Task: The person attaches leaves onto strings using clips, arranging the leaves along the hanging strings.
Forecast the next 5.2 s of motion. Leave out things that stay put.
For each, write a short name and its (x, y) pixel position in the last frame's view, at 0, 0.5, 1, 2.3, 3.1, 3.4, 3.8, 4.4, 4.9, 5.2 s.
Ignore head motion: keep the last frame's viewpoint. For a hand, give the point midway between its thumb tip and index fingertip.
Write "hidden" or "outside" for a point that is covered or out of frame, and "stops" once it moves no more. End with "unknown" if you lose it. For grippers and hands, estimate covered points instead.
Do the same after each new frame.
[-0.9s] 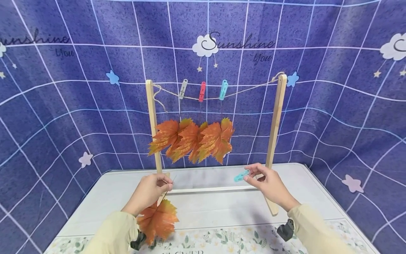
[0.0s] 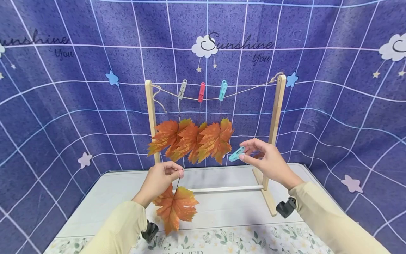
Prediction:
orange maple leaf: (175, 206) (185, 201) (195, 192) (228, 172) (236, 151) (243, 143) (248, 140) (249, 137) (246, 132) (244, 131)
turquoise clothespin: (237, 154) (236, 144) (236, 135) (249, 115) (252, 95) (253, 87) (254, 83) (249, 84) (245, 86) (245, 86)
left hand: (179, 173) (190, 167) (200, 159) (230, 136) (235, 117) (241, 110) (243, 105) (242, 101) stops
right hand: (236, 151) (233, 140) (233, 132) (247, 110) (249, 90) (251, 81) (250, 78) (245, 79) (241, 80) (241, 80)

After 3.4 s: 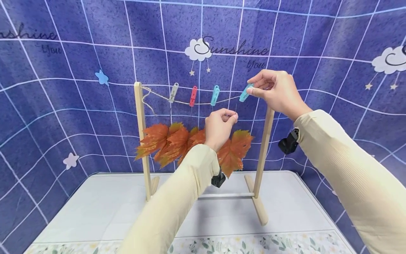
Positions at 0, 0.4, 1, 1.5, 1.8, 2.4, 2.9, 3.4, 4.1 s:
orange maple leaf: (234, 150) (240, 147) (242, 144) (238, 139) (236, 137) (237, 145) (233, 142) stops
left hand: (233, 115) (236, 111) (235, 106) (232, 107) (232, 107) (233, 109) (232, 116) (211, 125) (185, 138)
right hand: (244, 87) (243, 83) (238, 84) (235, 85) (234, 85) (237, 84) (242, 95) (241, 106) (236, 127)

